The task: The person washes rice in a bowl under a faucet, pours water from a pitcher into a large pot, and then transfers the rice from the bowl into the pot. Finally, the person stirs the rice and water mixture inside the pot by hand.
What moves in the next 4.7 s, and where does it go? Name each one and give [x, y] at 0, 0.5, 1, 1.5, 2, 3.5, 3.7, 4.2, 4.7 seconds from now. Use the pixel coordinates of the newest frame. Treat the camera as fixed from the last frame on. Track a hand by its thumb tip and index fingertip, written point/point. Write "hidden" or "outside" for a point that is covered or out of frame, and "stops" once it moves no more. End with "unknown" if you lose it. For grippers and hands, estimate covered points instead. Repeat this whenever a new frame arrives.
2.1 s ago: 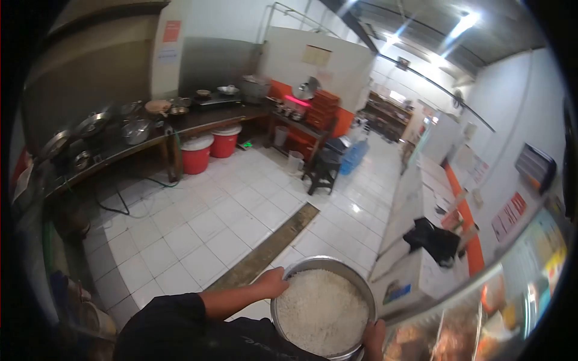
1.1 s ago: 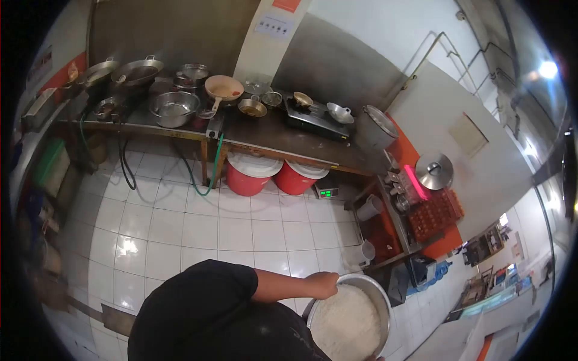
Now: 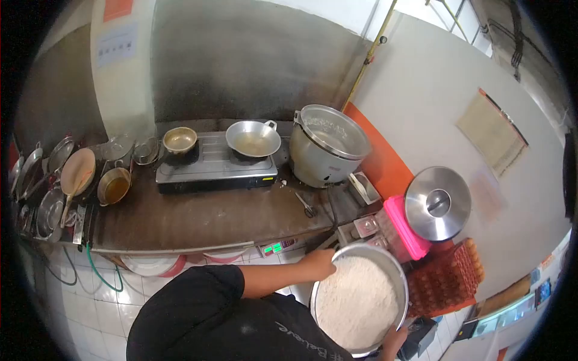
large stainless steel bowl: [359, 300] [366, 172] [354, 105] [343, 107] [349, 101] [343, 115] [348, 109] [357, 99] [347, 114]
left hand: [333, 267]/[330, 261] [338, 145]/[334, 144] [336, 87]/[333, 88] [339, 103]/[339, 102] [343, 106]/[344, 105] [333, 113]/[331, 111] [331, 121]/[329, 119] [342, 113]/[343, 111] [332, 122]/[329, 119]
right hand: [394, 327]/[398, 327] [409, 195]/[410, 194] [377, 123]/[379, 123] [356, 118]/[357, 115] [366, 115]/[367, 111] [362, 121]/[361, 118] [364, 107]/[364, 106] [373, 102]/[374, 100] [363, 115]/[361, 109]

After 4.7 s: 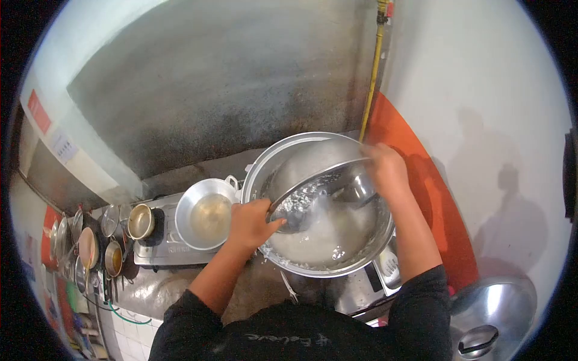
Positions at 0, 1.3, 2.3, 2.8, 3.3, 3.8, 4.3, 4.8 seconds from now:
large stainless steel bowl: [321, 182] [312, 178] [319, 169] [298, 159] [279, 152] [296, 157] [296, 139] [296, 151]
left hand: [278, 215]/[268, 212] [247, 229]/[247, 224] [251, 210]/[244, 183] [245, 205]/[243, 194] [238, 210]/[232, 196] [236, 168]/[234, 160] [238, 168]/[239, 162] [232, 182]/[231, 189]
right hand: [370, 166]/[365, 150] [363, 188]/[368, 187] [387, 174]/[393, 175] [362, 152]/[389, 126] [336, 189]/[341, 181] [371, 125]/[372, 111] [305, 220]/[306, 218] [348, 217]/[355, 216]

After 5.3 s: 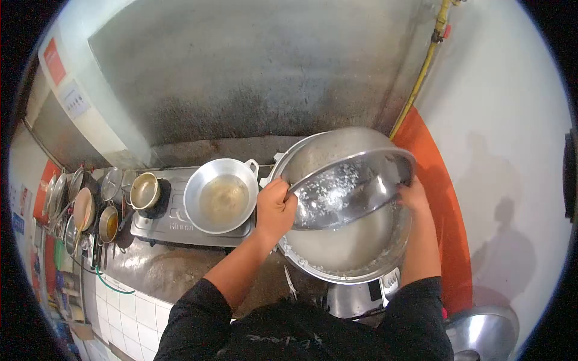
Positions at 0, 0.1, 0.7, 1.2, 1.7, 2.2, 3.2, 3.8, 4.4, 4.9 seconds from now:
large stainless steel bowl: [346, 179] [351, 187] [361, 165] [352, 200] [347, 168] [334, 168] [341, 178] [355, 175] stops
left hand: [290, 195]/[282, 200] [295, 199]/[286, 203] [291, 178]/[280, 180] [299, 202]/[286, 199] [299, 184]/[292, 191] [304, 183]/[296, 188] [291, 184]/[286, 186] [310, 200]/[300, 203] [322, 185]/[320, 185] [322, 187]/[318, 188]
right hand: [394, 186]/[398, 175] [402, 194]/[404, 186] [427, 171]/[431, 165] [412, 186]/[419, 183] [394, 175]/[403, 171] [360, 169]/[354, 170] [371, 232]/[369, 236] [387, 190]/[386, 174] [337, 218]/[338, 216] [344, 203]/[350, 194]

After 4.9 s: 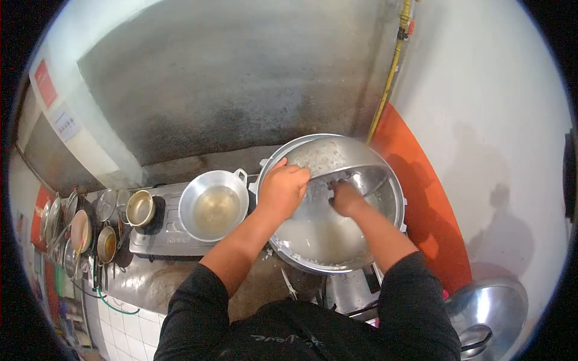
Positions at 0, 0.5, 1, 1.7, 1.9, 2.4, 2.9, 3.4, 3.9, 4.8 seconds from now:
large stainless steel bowl: [336, 171] [355, 159] [332, 166] [304, 309] [301, 345] outside outside outside outside hidden
left hand: [304, 181]/[301, 183] [332, 193]/[327, 195] [277, 170]/[274, 173] [229, 343]/[234, 332] outside outside/[213, 354] outside outside outside [192, 337]/[190, 329]
right hand: [329, 198]/[334, 190] [382, 198]/[389, 178] [385, 202]/[396, 183] outside outside outside outside outside outside outside

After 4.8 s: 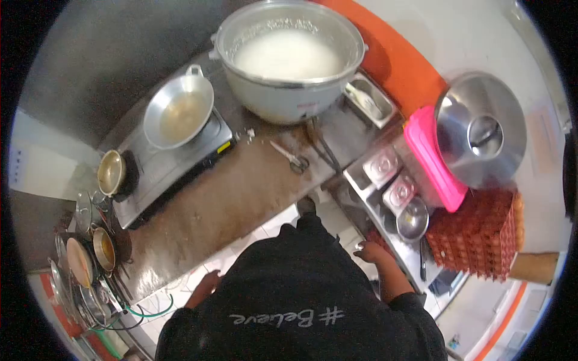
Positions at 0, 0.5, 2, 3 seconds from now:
white rice paddle: [363, 99] [365, 89] [278, 61] [309, 45]
left hand: [227, 276]/[221, 271] [249, 230]/[241, 228] [274, 270]/[267, 269] [268, 269]/[267, 267]
right hand: [353, 254]/[360, 243] [361, 97]/[361, 95] [292, 54]/[295, 55] [310, 37]/[309, 34]

